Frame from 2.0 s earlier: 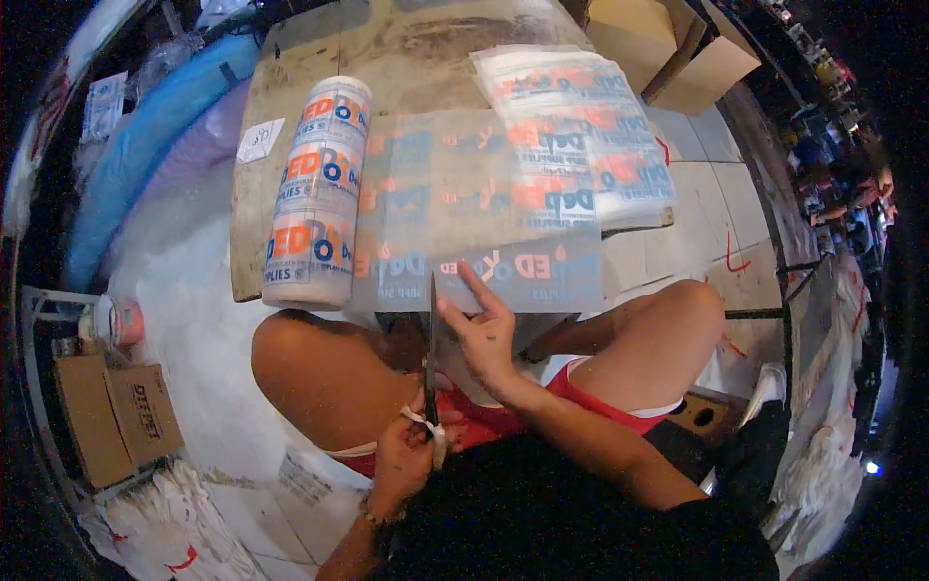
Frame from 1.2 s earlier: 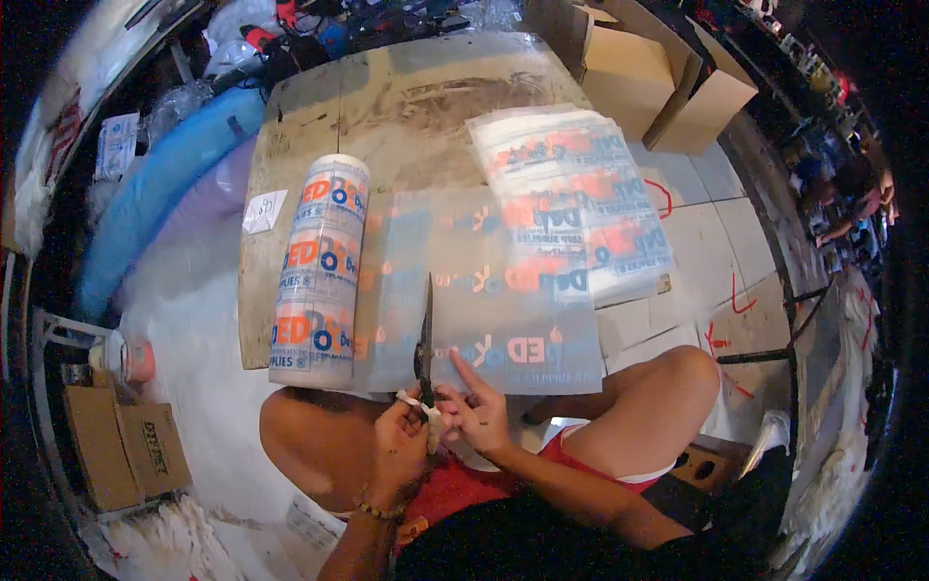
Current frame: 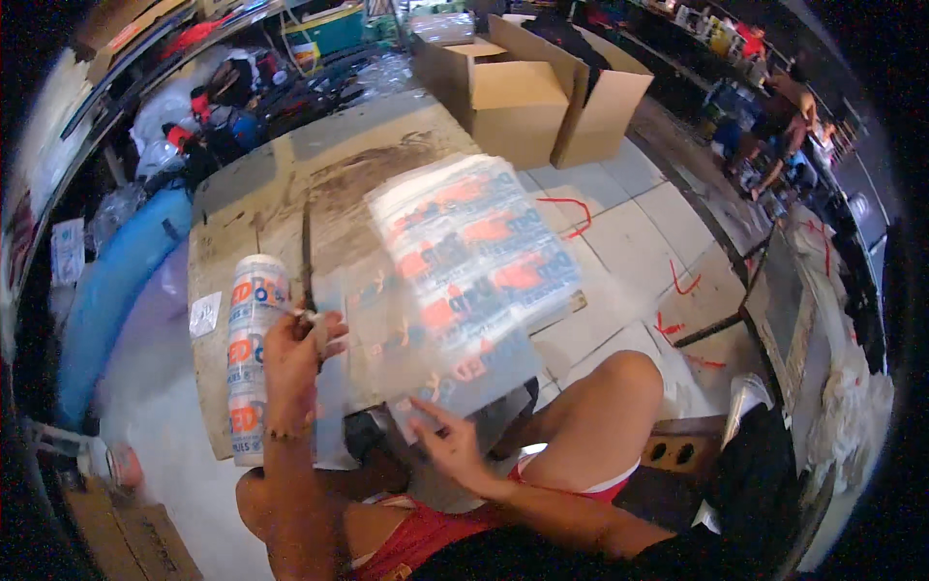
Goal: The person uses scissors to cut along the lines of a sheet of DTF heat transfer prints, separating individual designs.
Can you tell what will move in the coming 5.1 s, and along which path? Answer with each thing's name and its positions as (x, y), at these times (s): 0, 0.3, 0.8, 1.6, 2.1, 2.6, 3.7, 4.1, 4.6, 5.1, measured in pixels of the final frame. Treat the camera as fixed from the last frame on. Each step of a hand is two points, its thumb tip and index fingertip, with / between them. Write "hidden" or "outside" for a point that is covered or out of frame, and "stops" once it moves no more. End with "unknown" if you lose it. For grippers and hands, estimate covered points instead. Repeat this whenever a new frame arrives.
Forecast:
large dark scissors with white-wrapped handles: (308, 283) (254, 338) (211, 359) (197, 379) (229, 384) (293, 499) (402, 494) (391, 466) (380, 429) (377, 397)
translucent printed transfer sheet: (443, 334) (479, 266) (477, 249) stops
translucent printed transfer sheet: hidden hidden hidden (340, 363) (433, 345) (439, 344) (433, 349) (432, 348) stops
left hand: (331, 320)/(322, 305) (281, 383)/(260, 349) (245, 408)/(198, 367) (225, 422)/(185, 388) (253, 422)/(222, 389) (306, 521)/(280, 492) (427, 539)/(400, 504) (417, 507)/(390, 475) (401, 472)/(386, 446) (393, 436)/(378, 410)
right hand: (415, 425)/(417, 401) (452, 347)/(452, 325) (435, 365)/(447, 327) (373, 359)/(354, 320) (506, 362)/(513, 313) (422, 470)/(434, 416) (397, 436)/(405, 404) (398, 442)/(404, 405) (405, 447)/(403, 411) (416, 448)/(407, 410)

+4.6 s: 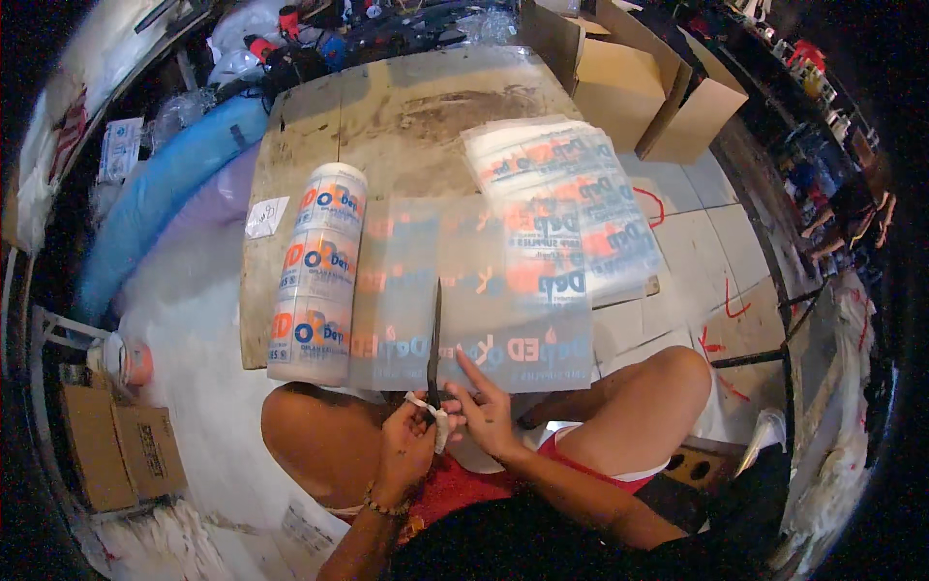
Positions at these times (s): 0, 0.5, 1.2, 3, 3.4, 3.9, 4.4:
large dark scissors with white-wrapped handles: (434, 367) (438, 335) (436, 325) (377, 213) (293, 240) (310, 248) (242, 271)
roll of printed transfer film: (319, 273) (319, 273) (319, 273) (319, 273) (319, 273) (328, 270) (287, 274)
translucent printed transfer sheet: (514, 292) (516, 291) (514, 288) (568, 249) (573, 218) stops
translucent printed transfer sheet: hidden hidden hidden hidden hidden (399, 277) (428, 290)
left hand: (445, 417)/(434, 387) (445, 378)/(434, 348) (448, 376)/(449, 360) (391, 273)/(374, 230) (319, 302)/(291, 254) (316, 308)/(290, 243) (259, 319)/(225, 275)
right hand: (454, 392)/(461, 354) (463, 396)/(465, 355) (457, 396)/(469, 355) (531, 331)/(538, 302) (570, 273)/(576, 251) (399, 326)/(417, 292) (482, 281)/(475, 228)

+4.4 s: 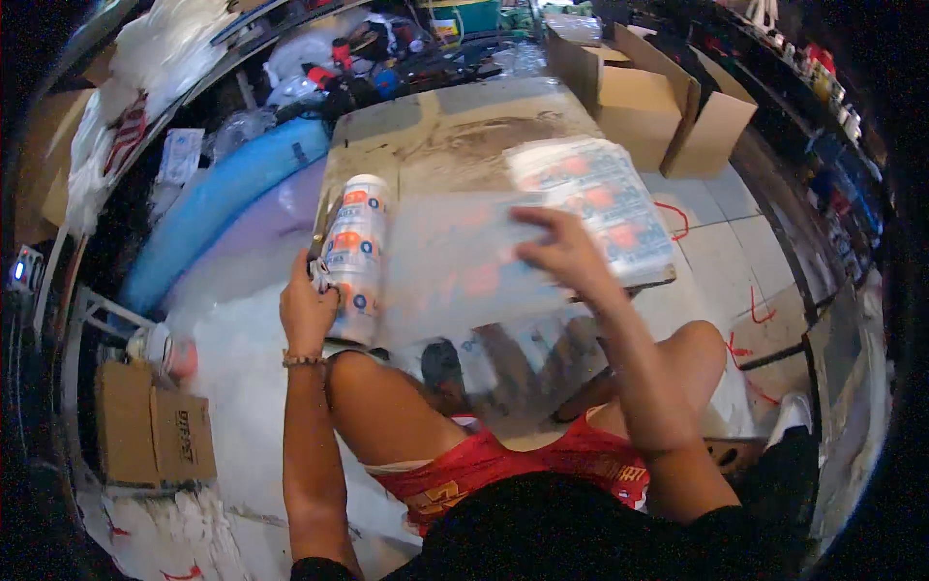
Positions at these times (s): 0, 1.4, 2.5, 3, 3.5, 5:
large dark scissors with white-wrapped handles: (318, 247) (480, 412) (483, 356) (483, 332) (484, 295) (400, 214)
roll of printed transfer film: (354, 259) (381, 248) stops
translucent printed transfer sheet: (479, 261) (550, 274) (553, 268) (552, 268) (551, 272) (602, 214)
left hand: (329, 289)/(302, 250) (494, 461)/(481, 427) (492, 395)/(483, 370) (490, 371)/(487, 352) (495, 331)/(496, 321) (410, 259)/(401, 231)
right hand: (522, 252)/(517, 213) (493, 348)/(502, 325) (495, 354)/(509, 324) (499, 361)/(506, 329) (501, 360)/(504, 334) (576, 270)/(577, 256)

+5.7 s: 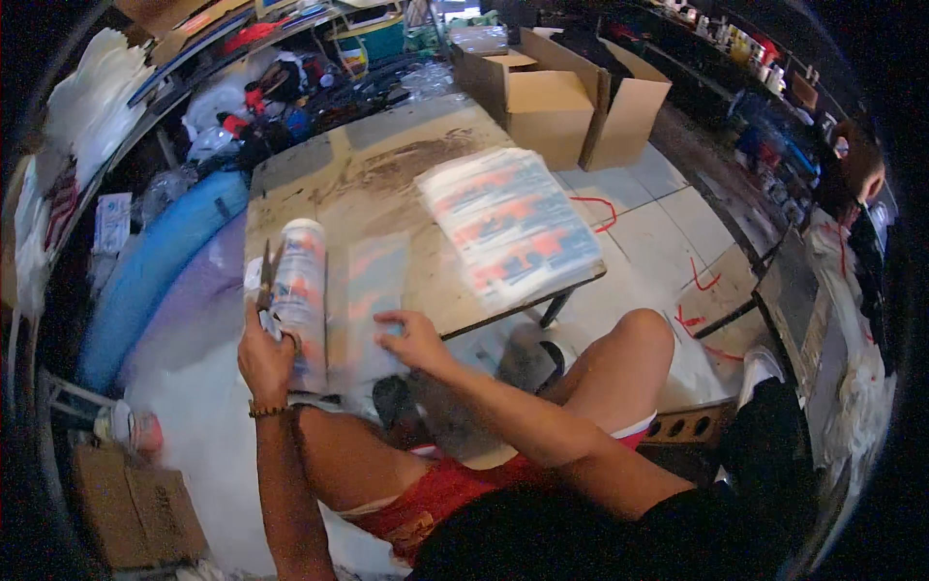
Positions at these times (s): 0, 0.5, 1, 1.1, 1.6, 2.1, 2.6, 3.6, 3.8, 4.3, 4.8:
large dark scissors with white-wrapped handles: (266, 295) (251, 312) (321, 404) (387, 439) (431, 444) (427, 439) (420, 408) (406, 346) (407, 332) (402, 310) (396, 286)
translucent printed transfer sheet: (379, 302) (458, 284) (468, 295) (466, 295) (464, 291) (465, 294) (464, 289) stops
left hand: (286, 336)/(248, 298) (272, 350)/(243, 323) (338, 439)/(323, 418) (389, 481)/(374, 458) (453, 484)/(431, 455) (449, 478)/(425, 448) (442, 445)/(420, 418) (421, 382)/(416, 364) (427, 368)/(420, 355) (419, 345)/(418, 340) (416, 313)/(415, 313)
right hand: (379, 341)/(381, 316) (512, 293)/(505, 265) (480, 388)/(497, 348) (448, 390)/(459, 349) (423, 373)/(430, 345) (425, 378)/(433, 349) (425, 378)/(435, 345) (441, 392)/(433, 355) (438, 386)/(435, 351) (430, 385)/(438, 355) (426, 386)/(433, 355)

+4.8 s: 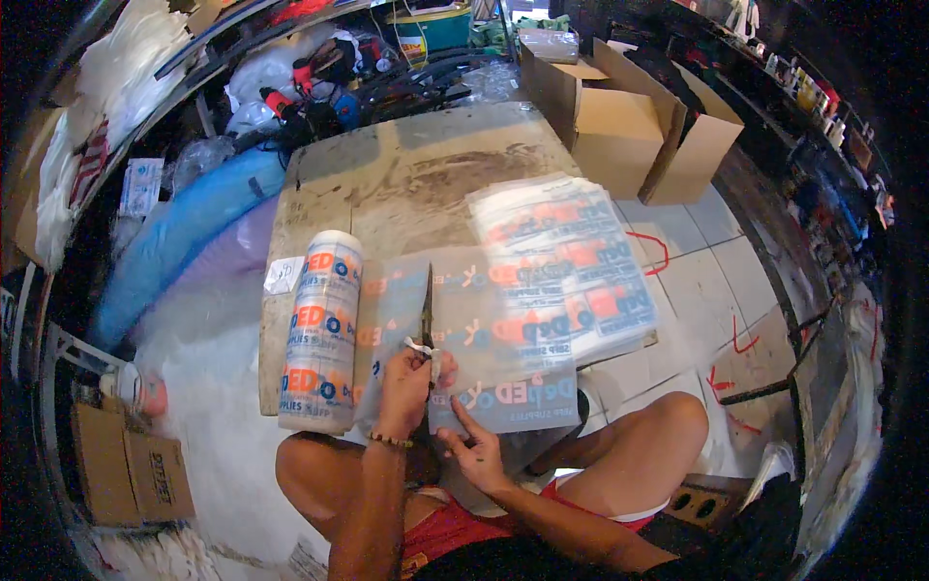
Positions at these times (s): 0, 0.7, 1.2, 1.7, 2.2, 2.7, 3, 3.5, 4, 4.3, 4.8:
large dark scissors with white-wrapped handles: (427, 322) (406, 282) (319, 310) (310, 302) (215, 331) (271, 328) (251, 353) (436, 508) (448, 470) (444, 466) (436, 397)
roll of printed transfer film: (322, 330) (322, 330) (322, 330) (329, 328) (290, 337) (307, 333) stops
translucent printed transfer sheet: (502, 338) (574, 301) (583, 275) (562, 276) stops
translucent printed transfer sheet: hidden hidden hidden (400, 324) (400, 338) (534, 322) (512, 334) stops
left hand: (445, 357)/(443, 355) (414, 326)/(406, 303) (334, 368)/(317, 325) (319, 362)/(283, 303) (252, 365)/(216, 336) (293, 375)/(264, 339) (279, 386)/(243, 359) (452, 557)/(437, 525) (469, 516)/(450, 482) (462, 511)/(442, 478) (443, 430)/(446, 416)
right hand: (443, 433)/(455, 400) (522, 379)/(521, 358) (565, 314)/(568, 298) (409, 395)/(427, 360) (441, 341)/(433, 294) (588, 338)/(592, 305) (588, 391)/(611, 367) (454, 419)/(467, 391) (455, 415)/(471, 384) (455, 416)/(471, 382) (461, 424)/(471, 391)

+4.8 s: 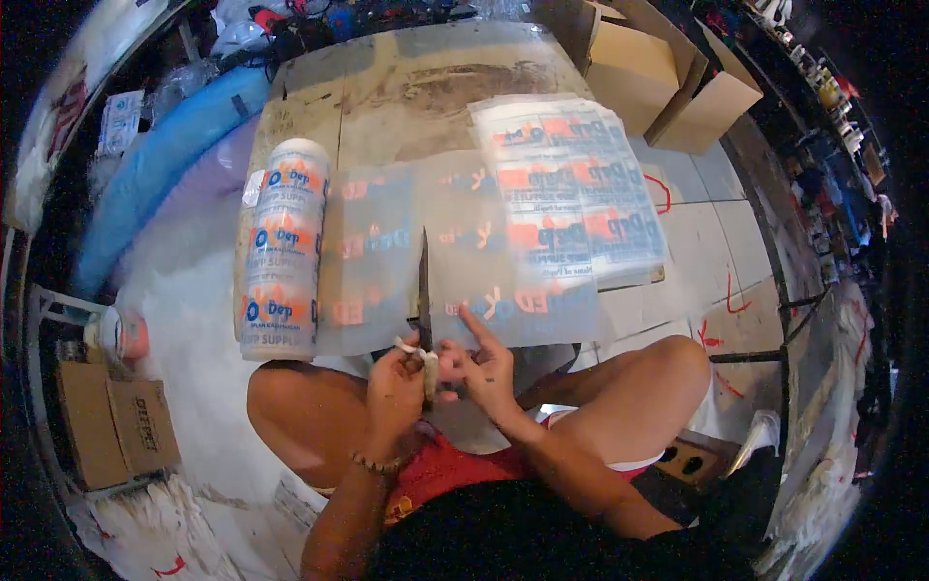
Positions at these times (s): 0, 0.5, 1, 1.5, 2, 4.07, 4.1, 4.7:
large dark scissors with white-wrapped handles: (425, 317) (399, 163) (327, 221) (225, 219) (258, 234) (456, 408) (456, 408) (456, 391)
translucent printed transfer sheet: (511, 250) (505, 251) (574, 197) stops
translucent printed transfer sheet: hidden hidden (388, 250) (388, 250) (371, 239) (534, 257) stops
left hand: (432, 355)/(435, 339) (409, 187)/(418, 191) (344, 261)/(326, 229) (259, 276)/(222, 236) (277, 292)/(237, 237) (475, 463)/(451, 421) (476, 461)/(452, 419) (468, 438)/(451, 399)
right hand: (450, 350)/(461, 313) (448, 350)/(460, 313) (532, 244)/(539, 222) (473, 308)/(485, 271) (364, 267)/(379, 215) (469, 338)/(487, 305) stops

